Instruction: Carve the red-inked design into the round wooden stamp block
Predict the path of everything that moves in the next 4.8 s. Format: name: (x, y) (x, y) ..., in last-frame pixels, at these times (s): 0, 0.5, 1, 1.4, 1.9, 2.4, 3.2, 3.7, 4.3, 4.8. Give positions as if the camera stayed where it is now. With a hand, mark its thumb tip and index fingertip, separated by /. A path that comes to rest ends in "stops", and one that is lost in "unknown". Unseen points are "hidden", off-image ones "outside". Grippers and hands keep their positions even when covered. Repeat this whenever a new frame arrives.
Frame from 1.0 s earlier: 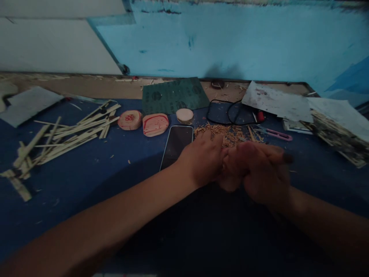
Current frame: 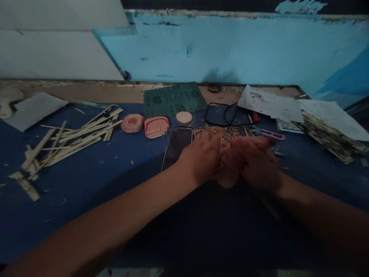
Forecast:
round wooden stamp block with red design: (220, 163) (222, 163) (221, 162) (219, 157) (220, 158) (222, 160) (230, 161) (229, 159) (227, 161) (223, 159)
carving tool with light wooden handle: (254, 150) (255, 151) (248, 139) (267, 153) (259, 174) (254, 169) (247, 169) (242, 171) (252, 171) (248, 141)
left hand: (217, 159)/(217, 152) (218, 155)/(214, 155) (221, 149)/(215, 149) (228, 169)/(219, 147) (223, 173)/(231, 147) (224, 176)/(232, 152) (233, 157)/(237, 152) (234, 157)/(236, 155) (231, 157)/(237, 156) (228, 155)/(230, 150)
right hand: (230, 138)/(243, 168) (234, 140)/(244, 170) (239, 116)/(246, 150) (246, 158)/(257, 146) (267, 177)/(250, 172) (264, 169)/(245, 170) (271, 182)/(253, 181) (263, 174)/(254, 186) (243, 177)/(238, 180) (234, 126)/(243, 122)

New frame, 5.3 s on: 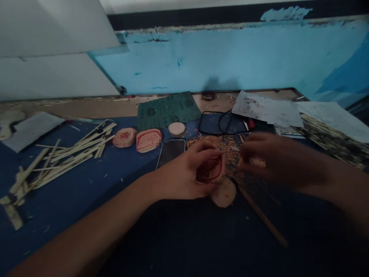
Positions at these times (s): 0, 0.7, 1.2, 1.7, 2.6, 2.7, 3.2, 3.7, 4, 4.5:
round wooden stamp block with red design: (211, 168) (208, 173) (208, 172) (214, 178) (204, 159) (203, 156) (193, 139) stops
plain round wooden disc: (223, 193) (223, 193) (223, 193) (223, 193) (223, 193) (221, 194) (223, 156) (219, 182) (220, 187) (219, 196)
carving tool with light wooden handle: (243, 159) (247, 146) stops
carving tool with long brown handle: (262, 215) (257, 154) (260, 139) (255, 152) (245, 177) (247, 181) (245, 183) (243, 185) (243, 180) (243, 172)
left hand: (219, 186)/(228, 155) (215, 195)/(222, 155) (217, 192)/(221, 157) (221, 193)/(230, 168) (214, 173)/(221, 145) (215, 169)/(218, 141) (210, 145)/(201, 122) (213, 149)/(208, 124) (208, 141)/(202, 138) (211, 146)/(207, 137)
right hand: (242, 168)/(246, 166) (245, 158)/(246, 153) (251, 138)/(254, 154) (253, 134)/(273, 174) (227, 171)/(248, 196) (217, 199)/(226, 198) (231, 164)/(208, 160) (224, 192)/(212, 171) (219, 200)/(211, 178) (223, 174)/(235, 182)

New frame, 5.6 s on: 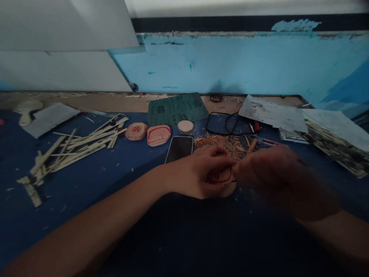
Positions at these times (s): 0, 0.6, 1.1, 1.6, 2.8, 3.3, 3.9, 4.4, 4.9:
carving tool with long brown handle: (265, 168) (261, 167) (272, 168) (255, 174) (249, 180) (250, 181) (256, 171) (255, 166) (264, 163)
left hand: (231, 192)/(234, 178) (229, 192)/(234, 175) (228, 192)/(236, 172) (225, 195)/(239, 172) (221, 188)/(239, 164) (222, 186)/(238, 163) (222, 185)/(236, 168) (224, 186)/(233, 171) (224, 186)/(234, 172)
right hand: (254, 156)/(276, 187) (248, 155)/(270, 189) (251, 157)/(273, 188) (238, 174)/(256, 205) (229, 183)/(255, 203) (232, 180)/(254, 203) (238, 163)/(265, 192) (249, 157)/(272, 188) (252, 147)/(280, 178)

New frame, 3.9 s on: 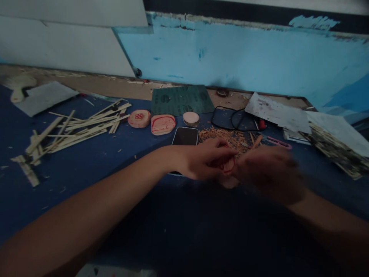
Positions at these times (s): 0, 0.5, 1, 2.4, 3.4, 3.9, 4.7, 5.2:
round wooden stamp block with red design: (225, 165) (224, 166) (225, 167) (226, 167) (217, 162) (219, 163) stops
carving tool with long brown handle: (265, 165) (265, 159) (275, 157) (265, 151) (261, 168) (263, 164) (267, 155) (275, 143)
left hand: (225, 178)/(239, 163) (227, 179)/(236, 166) (228, 179)/(237, 167) (227, 179)/(233, 171) (219, 178)/(233, 149) (224, 176)/(235, 150) (225, 180)/(234, 160) (224, 179)/(240, 153)
right hand: (250, 155)/(271, 186) (263, 149)/(279, 182) (266, 140)/(288, 173) (247, 135)/(263, 165) (251, 175)/(249, 180) unknown

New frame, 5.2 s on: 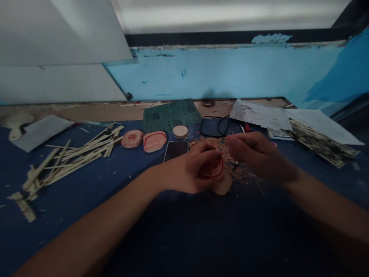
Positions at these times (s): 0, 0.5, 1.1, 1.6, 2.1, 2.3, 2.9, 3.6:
round wooden stamp block with red design: (211, 168) (209, 175) (212, 172) (213, 173) (215, 174) (214, 173) (212, 173) (211, 174)
carving tool with long brown handle: (251, 145) (249, 173) (254, 155) (252, 157) (249, 155) (248, 152) (244, 161) (240, 168)
left hand: (217, 185)/(228, 156) (225, 160)/(208, 159) (222, 168)/(208, 161) (218, 170)/(207, 162) (219, 168)/(208, 163) (220, 168)/(208, 161) (216, 167)/(203, 164) (216, 167)/(203, 163)
right hand: (224, 138)/(242, 159) (229, 192)/(235, 190) (246, 134)/(253, 174) (253, 128)/(251, 169) (248, 124)/(248, 163) (253, 118)/(254, 161) (224, 172)/(233, 176) (224, 174)/(238, 182)

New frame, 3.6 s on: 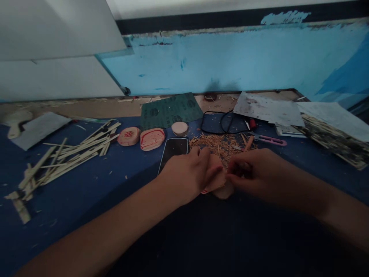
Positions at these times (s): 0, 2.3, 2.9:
round wooden stamp block with red design: (213, 175) (221, 172) (224, 172)
carving tool with light wooden handle: (248, 145) (246, 176) (245, 179)
left hand: (217, 167)/(204, 163) (233, 169)/(230, 163) (233, 167)/(227, 163)
right hand: (227, 176)/(242, 185) (270, 172)/(257, 178) (271, 186)/(246, 183)

